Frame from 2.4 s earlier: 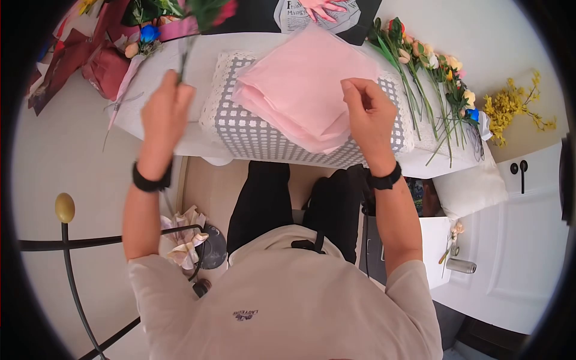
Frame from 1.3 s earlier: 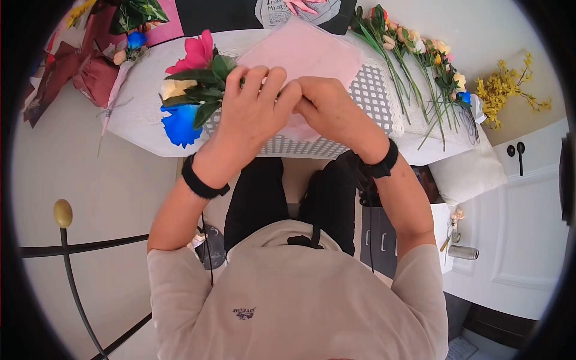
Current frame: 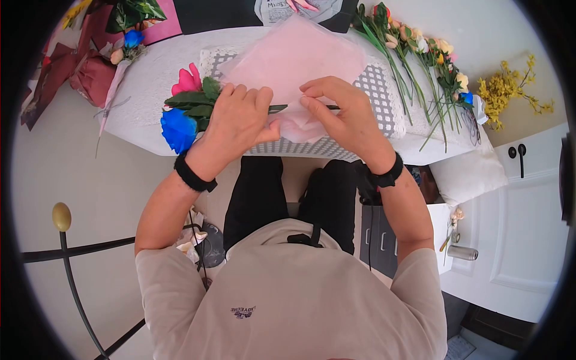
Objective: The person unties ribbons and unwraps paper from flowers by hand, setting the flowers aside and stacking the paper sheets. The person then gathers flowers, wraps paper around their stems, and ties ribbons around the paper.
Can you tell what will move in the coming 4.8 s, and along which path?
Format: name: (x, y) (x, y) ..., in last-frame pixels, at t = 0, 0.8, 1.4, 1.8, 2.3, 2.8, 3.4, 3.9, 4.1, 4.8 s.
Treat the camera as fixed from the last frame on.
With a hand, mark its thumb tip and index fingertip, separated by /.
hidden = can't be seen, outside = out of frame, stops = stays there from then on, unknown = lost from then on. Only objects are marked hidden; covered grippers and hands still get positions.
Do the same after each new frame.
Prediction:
bunch of multicolored artificial flowers: (203, 106) (196, 103) (193, 102) (198, 95) (207, 85) (212, 82) (218, 60) (231, 46) (227, 70) (221, 64)
pink wrapping paper sheet: (295, 92) (293, 89) (286, 90) (288, 89) (291, 83) (301, 83) (303, 77) (311, 78) (312, 82) (310, 82)
left hand: (271, 120)/(261, 105) (273, 108)/(257, 95) (272, 115)/(253, 101) (271, 105)/(266, 87) (287, 100)/(291, 85) (293, 95)/(294, 86) (302, 89)/(301, 77) (313, 88)/(314, 75) (306, 99)/(308, 82) (312, 93)/(318, 77)
right hand: (307, 105)/(308, 99) (300, 105)/(303, 98) (293, 105)/(302, 100) (295, 105)/(303, 97) (301, 101)/(307, 94) (315, 100)/(317, 93) (320, 94)/(322, 85) (328, 98)/(330, 92) (329, 96)/(330, 87) (335, 97)/(336, 84)

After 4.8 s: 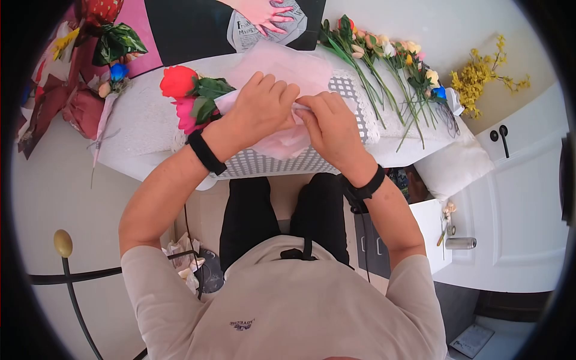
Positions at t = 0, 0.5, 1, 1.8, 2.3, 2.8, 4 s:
bunch of multicolored artificial flowers: (200, 95) (200, 90) (217, 61) (207, 66) (204, 68) (204, 64) (199, 60)
pink wrapping paper sheet: (281, 103) (283, 103) (288, 101) (287, 97) (288, 97) (288, 100) (300, 115)
left hand: (284, 113)/(287, 97) (280, 109)/(278, 98) (286, 104)/(287, 87) (287, 97)/(282, 88) (293, 87)/(284, 80) (296, 82)/(285, 76) (300, 79)/(293, 79)
right hand: (303, 113)/(303, 102) (305, 112)/(307, 102) (307, 112)/(309, 106) (306, 114)/(308, 99) (308, 110)/(307, 105) (312, 113)/(310, 104) (322, 114)/(320, 109)

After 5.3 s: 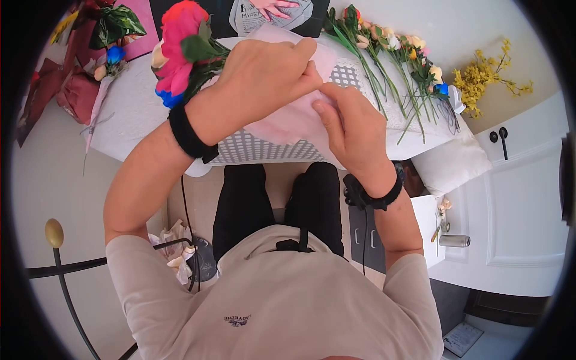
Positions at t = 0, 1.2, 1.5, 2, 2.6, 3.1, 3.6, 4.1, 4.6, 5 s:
bunch of multicolored artificial flowers: (193, 56) (208, 47) (204, 49) (209, 50) (201, 51) (213, 49) (205, 45) (226, 32) (199, 60) (229, 36)
pink wrapping paper sheet: (299, 103) (303, 111) (301, 108) (308, 120) (302, 115) (310, 119) (305, 107) (325, 137) (312, 112) (325, 126)
left hand: (301, 68)/(290, 71) (305, 73)/(285, 77) (301, 76)/(279, 78) (308, 91)/(302, 84) (299, 90)/(289, 86) (298, 80)/(290, 76) (286, 87)/(284, 83) (318, 90)/(311, 83) (296, 99)/(305, 90) (321, 86)/(316, 78)
right hand: (319, 103)/(324, 90) (324, 111)/(328, 99) (318, 113)/(326, 101) (328, 111)/(325, 113) (321, 114)/(324, 103) (333, 118)/(324, 123) (319, 119)/(327, 109) (332, 120)/(324, 136) (315, 126)/(325, 111) (335, 118)/(323, 134)

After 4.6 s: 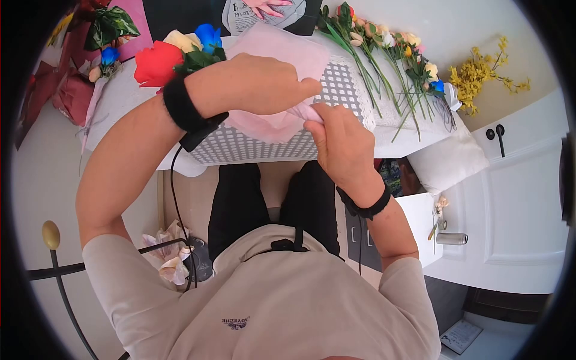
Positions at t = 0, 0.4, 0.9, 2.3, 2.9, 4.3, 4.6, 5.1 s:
bunch of multicolored artificial flowers: (189, 59) (218, 35) (201, 53) (208, 108) (241, 178) (236, 173) (211, 189) (195, 179)
pink wrapping paper sheet: (302, 110) (315, 124) (308, 120) (311, 162) (324, 202) (324, 163) (294, 156) (278, 158)
thin grey ribbon: hidden hidden hidden hidden hidden (345, 208) (291, 168) (282, 179)
left hand: (286, 97)/(295, 88) (311, 83)/(305, 75) (289, 100)/(292, 91) (302, 166)/(311, 151) (304, 206)/(308, 199) (316, 169)/(306, 166) (280, 162)/(277, 165) (270, 157)/(263, 161)
right hand: (306, 124)/(316, 108) (325, 115)/(314, 132) (309, 129)/(313, 116) (326, 160)/(320, 168) (345, 190)/(342, 194) (356, 152)/(355, 148) (310, 186)/(308, 182) (308, 200)/(306, 197)

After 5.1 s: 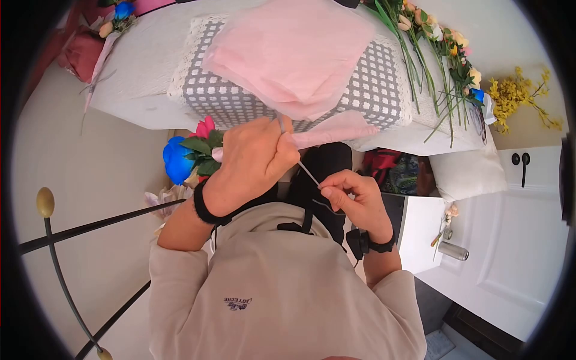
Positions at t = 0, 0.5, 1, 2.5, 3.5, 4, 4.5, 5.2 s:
bunch of multicolored artificial flowers: (198, 153) (186, 170) (179, 208) (198, 166) (210, 164) (173, 17) outside (239, 8)
pink wrapping paper sheet: (301, 140) (293, 165) (288, 215) (280, 164) (278, 237) (290, 112) (291, 75) (270, 92)
thin grey ribbon: (301, 165) (285, 152) (277, 172) (279, 166) (284, 219) (313, 87) (322, 54) (304, 63)
left hand: (292, 139)/(282, 141) (285, 160)/(277, 151) (280, 189)/(272, 182) (267, 164)/(261, 165) (267, 229)/(262, 224) (289, 98)/(270, 83) (308, 64)/(297, 54) (300, 69)/(284, 69)
right hand: (326, 191)/(324, 188) (330, 175)/(328, 175) (343, 177)/(341, 178) (292, 197)/(295, 197) (297, 186)/(294, 189) (343, 73)/(333, 83) (336, 49)/(323, 56) (314, 43)/(316, 62)

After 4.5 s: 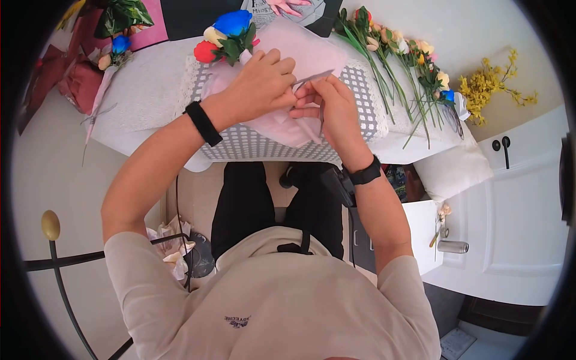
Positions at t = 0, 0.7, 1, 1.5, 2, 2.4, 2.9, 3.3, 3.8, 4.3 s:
pink wrapping paper sheet: (288, 103) (272, 117) (271, 116) (259, 107) stops
thin grey ribbon: (304, 85) (290, 93) (284, 85) (285, 88) (283, 89) (277, 91) (276, 101) (274, 103) (272, 109) (266, 108)
left hand: (294, 94)/(284, 86) (288, 98)/(273, 100) (286, 100)/(280, 100) (275, 91)/(270, 97) (278, 101)/(272, 99) (272, 109)/(265, 102) (269, 109)/(262, 104) (267, 108)/(262, 102) (267, 117)/(260, 108) (252, 111)/(244, 109)
right hand: (315, 79)/(305, 86) (298, 76)/(300, 92) (290, 68)/(288, 77) (286, 100)/(287, 92) (285, 97)/(288, 98) (282, 98)/(283, 96) (281, 100)/(282, 94) (279, 106)/(278, 99) (274, 102)/(272, 108) (277, 110)/(279, 107)

